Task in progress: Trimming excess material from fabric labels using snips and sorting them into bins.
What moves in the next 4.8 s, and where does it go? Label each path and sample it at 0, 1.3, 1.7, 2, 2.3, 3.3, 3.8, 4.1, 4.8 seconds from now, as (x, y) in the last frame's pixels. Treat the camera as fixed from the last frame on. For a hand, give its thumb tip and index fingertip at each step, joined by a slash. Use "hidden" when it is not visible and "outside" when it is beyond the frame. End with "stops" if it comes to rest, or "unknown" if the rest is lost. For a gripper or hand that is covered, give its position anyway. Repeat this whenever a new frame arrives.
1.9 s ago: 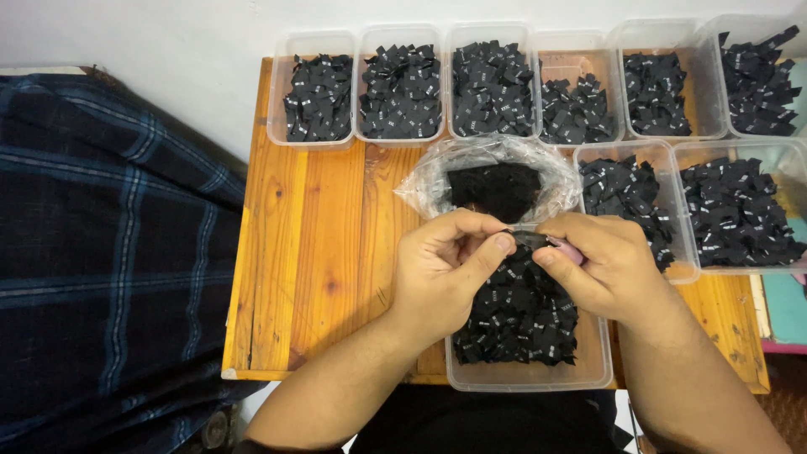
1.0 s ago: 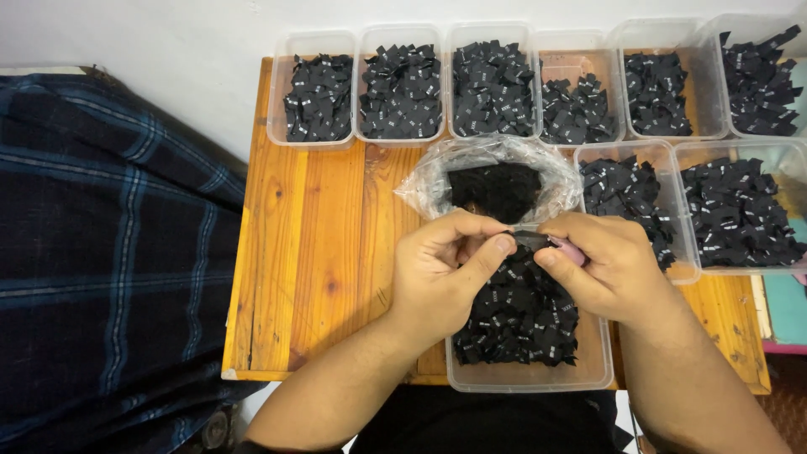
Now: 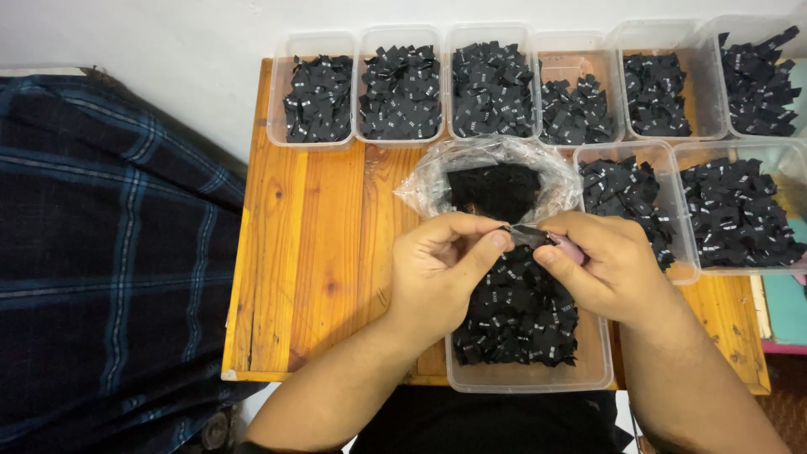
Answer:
pink-handled thread snips: (559, 242) (556, 246) (555, 248) (554, 249) (554, 249) (555, 250) (552, 236) (559, 214) (539, 223)
small black fabric label: (508, 230) (517, 242) (517, 244) (516, 244) (516, 244) (518, 245) (510, 222) (466, 198) (498, 204)
left hand: (508, 233)/(506, 221) (521, 247)/(520, 236) (521, 250)/(520, 240) (520, 252)/(518, 242) (520, 251)/(519, 243) (520, 252)/(518, 243) (504, 227)/(507, 214) (464, 204)/(472, 186) (499, 207)/(502, 204)
right hand: (539, 242)/(537, 243) (535, 248)/(531, 246) (537, 251)/(531, 247) (536, 250)/(533, 250) (536, 252)/(533, 253) (538, 250)/(537, 255) (536, 235)/(536, 250) (554, 217)/(566, 249) (532, 219)/(526, 241)

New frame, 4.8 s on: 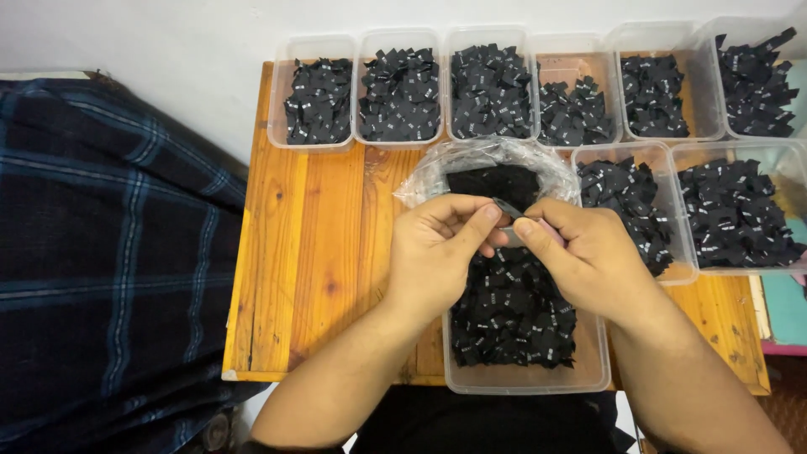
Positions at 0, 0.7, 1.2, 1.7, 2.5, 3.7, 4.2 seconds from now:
pink-handled thread snips: (536, 223) (536, 213) (535, 232) (537, 234) (539, 237) (549, 221) (566, 221)
small black fabric label: (496, 204) (495, 204) (495, 213) (500, 217) (500, 218) (503, 221) (508, 224)
left hand: (496, 207)/(499, 204) (492, 207)/(497, 202) (491, 215)/(497, 209) (498, 220)/(501, 214) (497, 220)/(501, 216) (498, 222)/(505, 215) (493, 241)/(514, 212)
right hand: (529, 219)/(524, 241) (537, 210)/(526, 239) (526, 233)/(522, 246) (525, 232)/(524, 249) (525, 235)/(527, 253) (537, 217)/(534, 232) (526, 227)/(528, 216)

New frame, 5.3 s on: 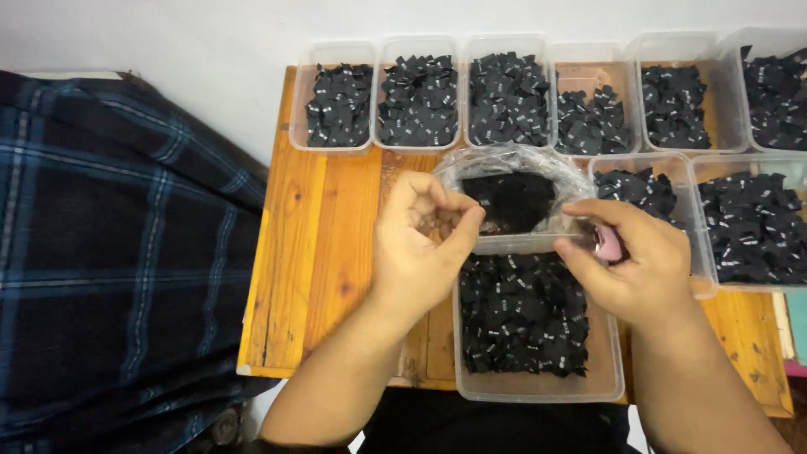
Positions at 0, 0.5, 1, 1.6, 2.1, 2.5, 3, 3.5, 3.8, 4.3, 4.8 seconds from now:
pink-handled thread snips: (603, 240) (589, 231) (603, 232) (599, 234) (552, 242) (553, 249) (553, 249) (558, 245) (568, 246) (557, 251) (557, 252)
small black fabric label: hidden (534, 241) (539, 238) (532, 231) (511, 226) (519, 236) stops
left hand: (480, 213)/(453, 209) (524, 250)/(522, 254) (540, 251)/(542, 233) (529, 242)/(530, 231) (511, 231)/(512, 232) (520, 239)/(523, 241) stops
right hand: (564, 240)/(571, 210) (543, 246)/(543, 236) (550, 240)/(552, 236) (550, 236)/(552, 232) (552, 251)/(536, 243) (548, 255)/(539, 252) (547, 257)/(540, 256) (552, 249)/(546, 255) (564, 251)/(553, 250) (548, 258)/(540, 251) (546, 259)/(540, 252)

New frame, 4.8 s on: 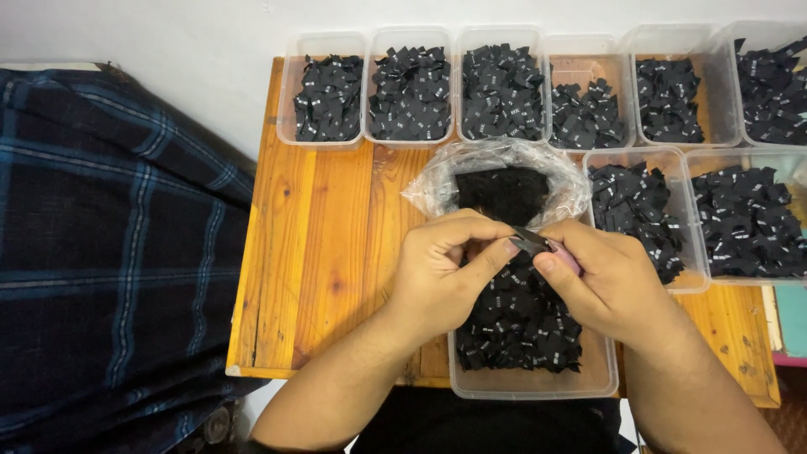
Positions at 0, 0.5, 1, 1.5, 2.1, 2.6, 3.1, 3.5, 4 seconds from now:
pink-handled thread snips: (554, 248) (552, 249) (551, 250) (569, 229) (590, 207) (593, 210) (604, 201) (601, 205) (603, 211)
small black fabric label: (516, 238) (515, 239) (514, 238) (510, 226) (491, 214) hidden hidden hidden hidden
left hand: (516, 243)/(521, 240) (517, 244)/(522, 240) (515, 246)/(519, 243) (506, 235)/(514, 225) (488, 221)/(495, 211) (418, 121)/(419, 105) (505, 265)/(529, 263) (493, 287)/(498, 304) (525, 281)/(550, 258)
right hand: (542, 257)/(536, 249) (542, 257)/(535, 250) (541, 257)/(537, 251) (560, 236)/(551, 224) (568, 220)/(586, 182) (570, 222)/(587, 186) (578, 202)/(594, 182) (577, 203)/(591, 183) (577, 213)/(587, 188)

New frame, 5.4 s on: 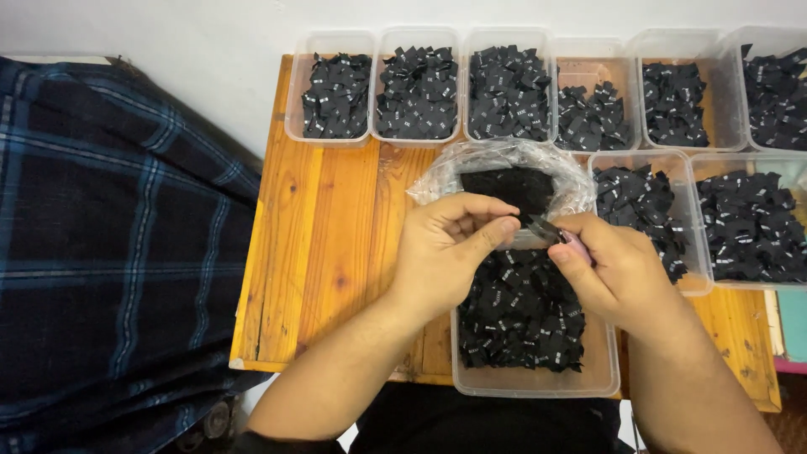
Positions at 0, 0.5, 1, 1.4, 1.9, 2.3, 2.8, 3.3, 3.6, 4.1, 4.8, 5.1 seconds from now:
pink-handled thread snips: (566, 238) (566, 243) (566, 243) (574, 233) (583, 228) (578, 231) (589, 239) (600, 237) (616, 229) (595, 234) (615, 223) (613, 221)
small black fabric label: (521, 218) (525, 224) (525, 224) (522, 221) (504, 218) (514, 218) (537, 234) (545, 243) (559, 230) (550, 235) (380, 121) hidden
left hand: (516, 226)/(515, 211) (522, 231)/(522, 222) (523, 233)/(523, 224) (518, 227)/(520, 217) (511, 224)/(507, 205) (513, 226)/(506, 216) (530, 243)/(533, 220) (550, 255)/(534, 234) (511, 213)/(506, 234) (541, 242)/(548, 236) (379, 129)/(379, 115) (351, 125)/(351, 112)
right hand: (560, 251)/(556, 228) (557, 253)/(546, 232) (557, 252)/(545, 236) (568, 241)/(559, 224) (576, 235)/(568, 218) (571, 241)/(564, 220) (556, 246)/(558, 230) (567, 238)/(568, 240) (580, 226)/(583, 235) (563, 233)/(565, 227) (583, 218)/(581, 199) (581, 217)/(580, 198)

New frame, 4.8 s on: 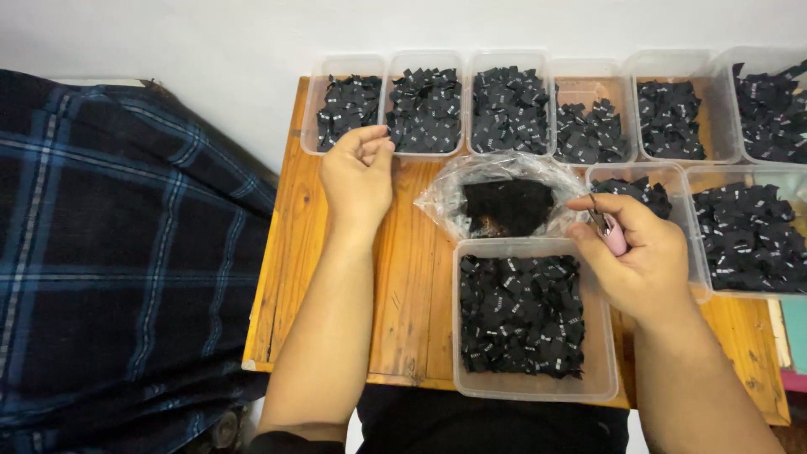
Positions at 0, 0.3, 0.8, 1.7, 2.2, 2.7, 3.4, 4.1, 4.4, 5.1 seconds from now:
pink-handled thread snips: (608, 230) (606, 228) (606, 229) (604, 226) (601, 252) (604, 257) (609, 254) (597, 250) (566, 241) (559, 254)
small black fabric label: hidden hidden hidden hidden (528, 268) (548, 260) (542, 238) (544, 242) (516, 224) (517, 233)
left hand: (386, 143)/(387, 130) (360, 140)/(361, 127) (414, 150)/(419, 141) (511, 306)/(512, 313) (528, 266)/(527, 280) (535, 278)/(542, 264) (534, 252)/(531, 228) (537, 249)/(539, 236) (514, 230)/(517, 225) (513, 234)/(516, 236)
right hand: (577, 225)/(575, 207) (576, 225)/(575, 206) (575, 225)/(574, 206) (578, 222)/(572, 210) (563, 257)/(555, 234) (561, 262)/(563, 258) (563, 261)/(563, 241) (559, 252)/(557, 237) (564, 253)/(546, 231) (550, 260)/(546, 263)

